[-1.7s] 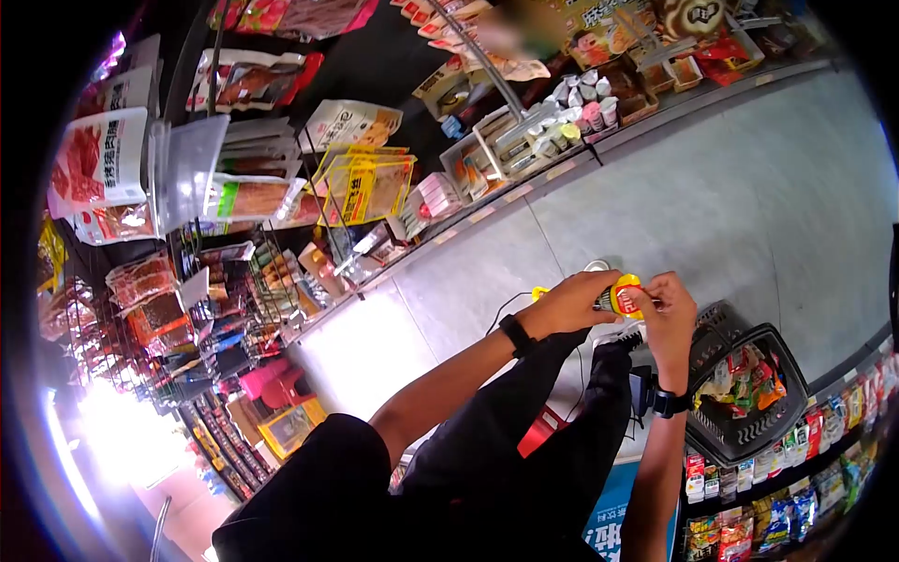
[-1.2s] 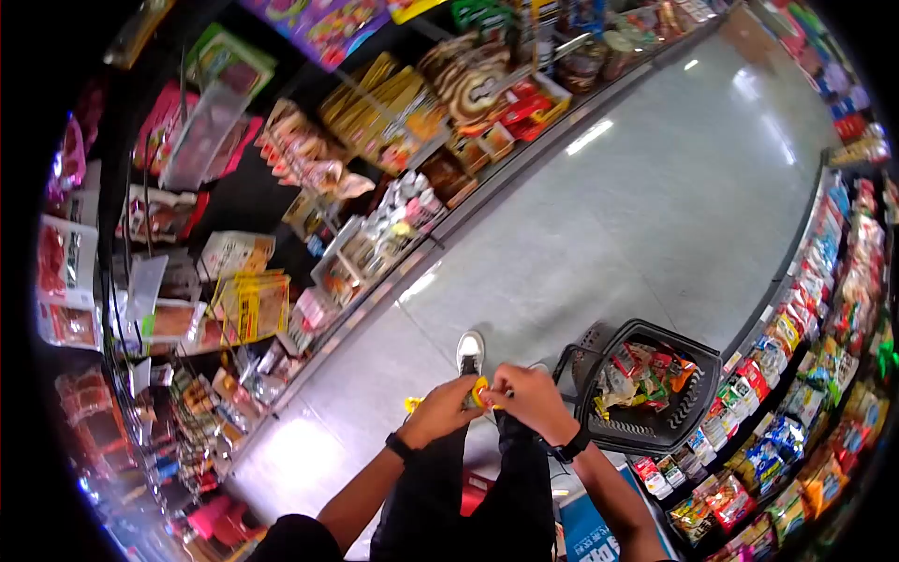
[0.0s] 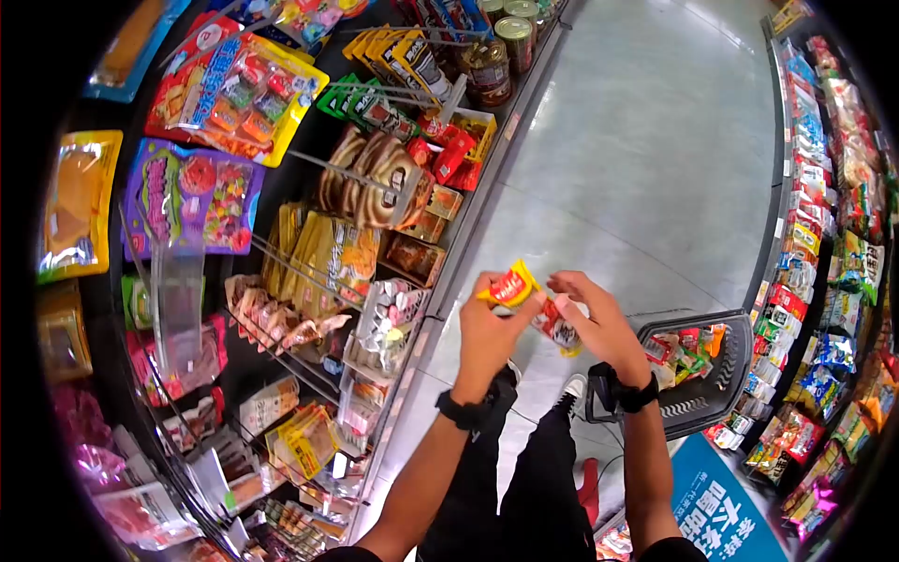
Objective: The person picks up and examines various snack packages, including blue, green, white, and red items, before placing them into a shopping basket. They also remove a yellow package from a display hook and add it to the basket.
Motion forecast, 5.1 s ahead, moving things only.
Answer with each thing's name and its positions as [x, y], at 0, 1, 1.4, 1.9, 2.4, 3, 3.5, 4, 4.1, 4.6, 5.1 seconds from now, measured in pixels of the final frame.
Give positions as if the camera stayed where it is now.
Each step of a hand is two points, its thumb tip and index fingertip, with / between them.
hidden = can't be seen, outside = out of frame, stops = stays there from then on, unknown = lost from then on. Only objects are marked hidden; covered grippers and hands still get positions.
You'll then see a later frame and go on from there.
yellow and red snack packet: [535, 308] [494, 91] [495, 91] [489, 91] [455, 85] [439, 78] stops
left hand: [541, 296]/[519, 286] [517, 84]/[518, 87] [517, 87]/[519, 93] [499, 78]/[500, 79] [487, 84]/[488, 88] [534, 212]/[527, 211] [468, 393]/[470, 381] [405, 456]/[402, 450] [413, 471]/[405, 464] [383, 522]/[380, 525] [393, 537]/[388, 540]
right hand: [554, 304]/[555, 278] [524, 94]/[523, 74] [523, 95]/[523, 76] [527, 95]/[528, 70] [498, 90]/[498, 65] [557, 199]/[555, 183] [595, 438]/[596, 436] [509, 554]/[518, 554] [501, 557]/[509, 557] outside outside

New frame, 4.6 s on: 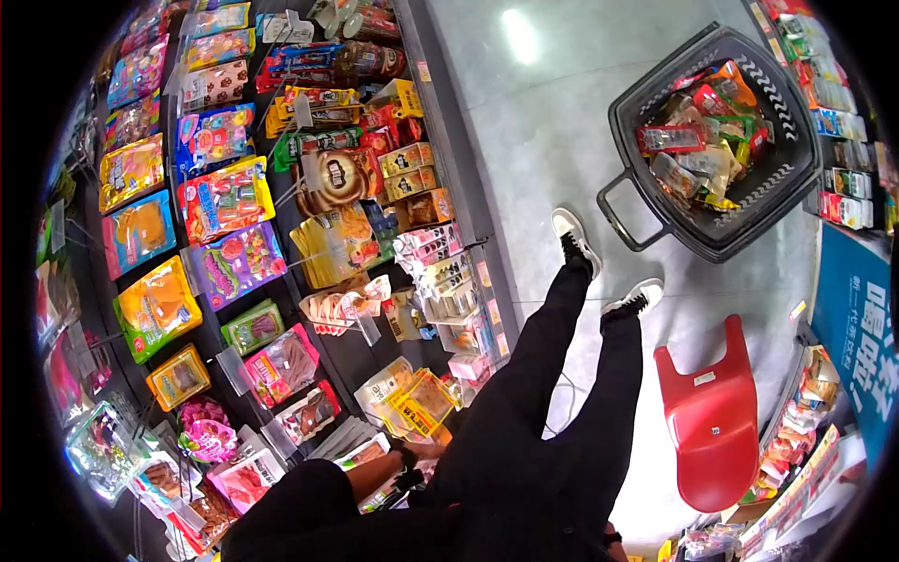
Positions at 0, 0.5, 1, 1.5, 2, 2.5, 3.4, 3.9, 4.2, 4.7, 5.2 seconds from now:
red meat slice packet: [671, 138] [671, 138] [671, 138] [671, 138] [671, 138] [677, 134] [678, 135] [706, 154] [706, 160] [745, 107] [778, 40]
beige chicken leg pouch: [709, 163] [709, 163] [709, 163] [709, 163] [709, 163] [710, 159] [753, 140] [757, 171] [764, 186] [840, 192] hidden
left hand: [454, 443]/[461, 451] [459, 455]/[463, 463] [438, 421]/[440, 431] [482, 425]/[480, 437] [490, 262]/[478, 265] [701, 127]/[694, 135] [716, 115]/[714, 121] [751, 151]/[747, 152] [757, 189]/[751, 172] [833, 199]/[823, 158] unknown
right hand: [605, 496]/[614, 496] [636, 500]/[642, 500] [607, 505]/[610, 507] [674, 477]/[672, 480] [761, 296]/[758, 300] [723, 161]/[730, 159] [757, 168]/[761, 166] [741, 198]/[740, 191] [746, 223]/[745, 212] [808, 327]/[819, 313] outside

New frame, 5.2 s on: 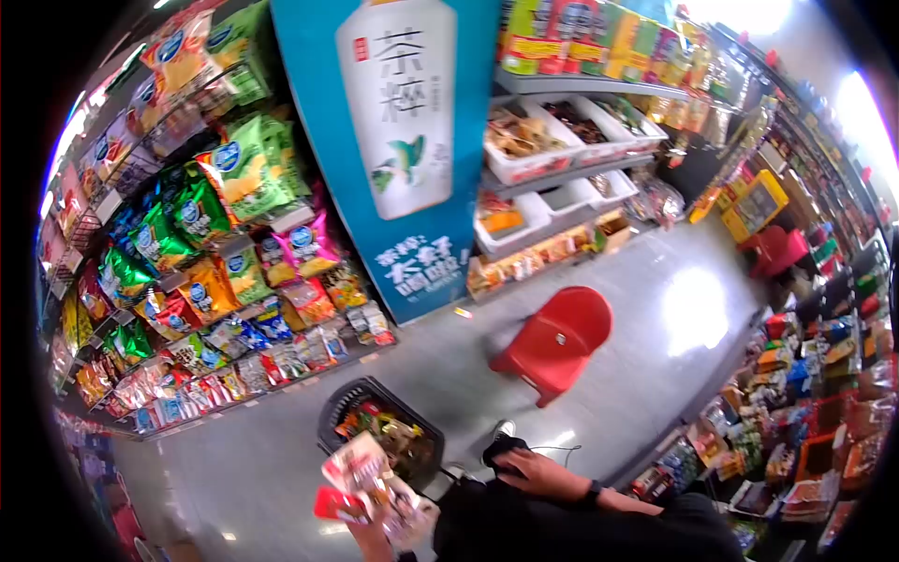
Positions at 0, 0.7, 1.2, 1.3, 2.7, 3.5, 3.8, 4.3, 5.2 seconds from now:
red meat slice packet: [344, 506] [573, 373] [542, 268] [529, 253] [660, 229] [688, 292] [692, 301] [692, 306] [621, 381]
beige chicken leg pouch: [382, 488] [652, 357] [618, 257] [607, 237] [572, 138] stops
left hand: [378, 501]/[346, 483] [650, 371]/[637, 361] [587, 247]/[583, 248] [568, 226]/[564, 228] [690, 235]/[680, 227] [741, 315]/[730, 313] [749, 329]/[742, 319] [749, 336]/[742, 329] [683, 393]/[671, 395]
right hand: [504, 480]/[500, 463] [659, 373]/[648, 364] [625, 264]/[615, 267] [614, 241]/[608, 249] [703, 214]/[691, 209] [751, 298]/[746, 294] [758, 308]/[751, 302] [760, 316]/[752, 309] [696, 372]/[682, 366]

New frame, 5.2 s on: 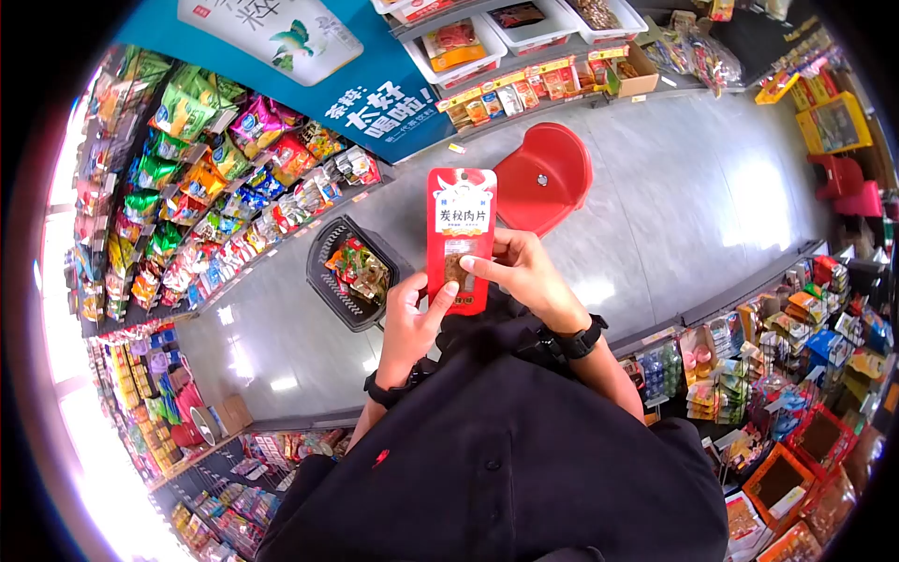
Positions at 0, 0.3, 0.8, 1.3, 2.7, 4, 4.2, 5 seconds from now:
red meat slice packet: [461, 242] [452, 252] [465, 249] [503, 223] [665, 113] [599, 73] stops
left hand: [453, 284]/[452, 279] [448, 295]/[446, 290] [463, 291]/[461, 291] [490, 263]/[488, 266] [653, 112]/[650, 115] [617, 96]/[614, 97] [621, 114]/[620, 115] [653, 243]/[649, 245]
right hand: [465, 261]/[457, 244] [458, 277]/[454, 258] [490, 277]/[492, 267] [529, 254]/[530, 247] [667, 82]/[664, 84] [603, 73]/[593, 62] [611, 81]/[601, 71] [644, 212]/[636, 213]

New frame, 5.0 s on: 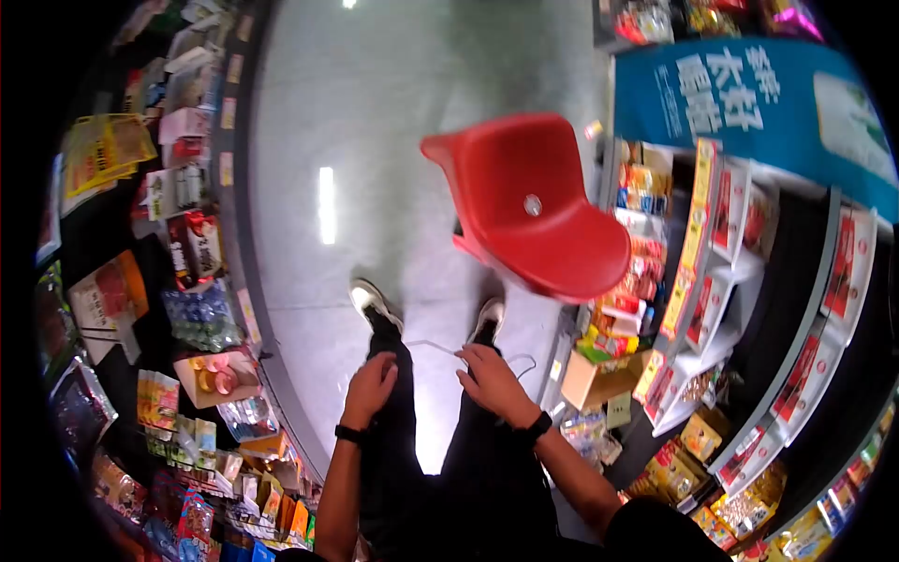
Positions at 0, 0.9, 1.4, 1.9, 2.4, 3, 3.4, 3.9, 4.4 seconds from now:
left hand: [394, 368]/[391, 357] outside outside outside outside outside outside unknown
right hand: [461, 375]/[460, 356] outside outside outside outside outside outside unknown

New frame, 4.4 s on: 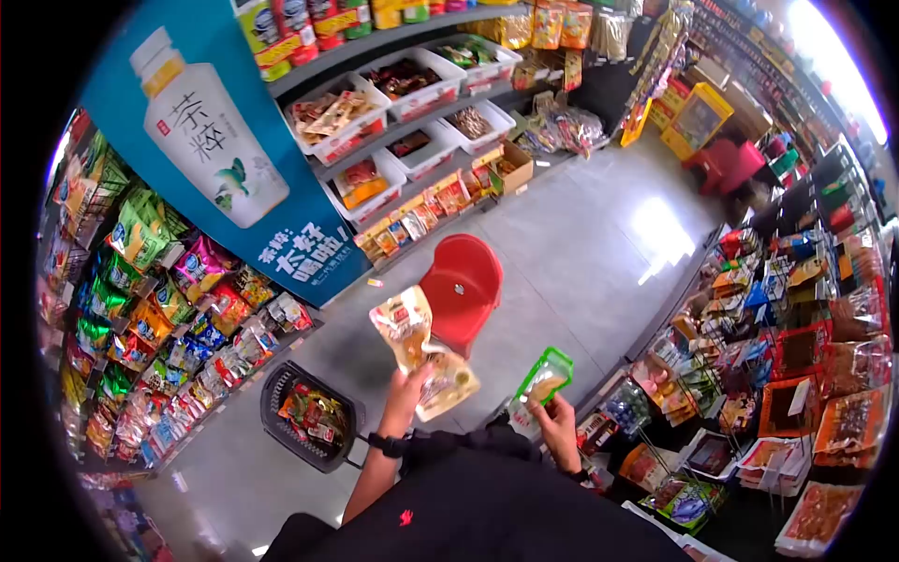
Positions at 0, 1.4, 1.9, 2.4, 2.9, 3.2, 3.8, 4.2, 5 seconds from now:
beige chicken leg pouch: [421, 353] [436, 135] [350, 114] [328, 113] [328, 113] [328, 113] hidden hidden hidden
green and white snack packet: [539, 385] [490, 53] [471, 51] [471, 51] hidden hidden hidden hidden hidden
left hand: [427, 364]/[432, 362] [463, 101]/[463, 110] [382, 68]/[374, 87] [498, 278]/[493, 287] [563, 461]/[551, 453] [453, 481]/[451, 470] [282, 429]/[285, 431] [311, 425]/[308, 424] [301, 428]/[298, 429]
right hand: [531, 402]/[531, 393] [491, 50]/[489, 58] [509, 109]/[499, 99] [513, 175]/[503, 178] [539, 340]/[528, 349] [433, 400]/[422, 405] [306, 413]/[307, 411] [309, 392]/[310, 388] [301, 394]/[301, 395]

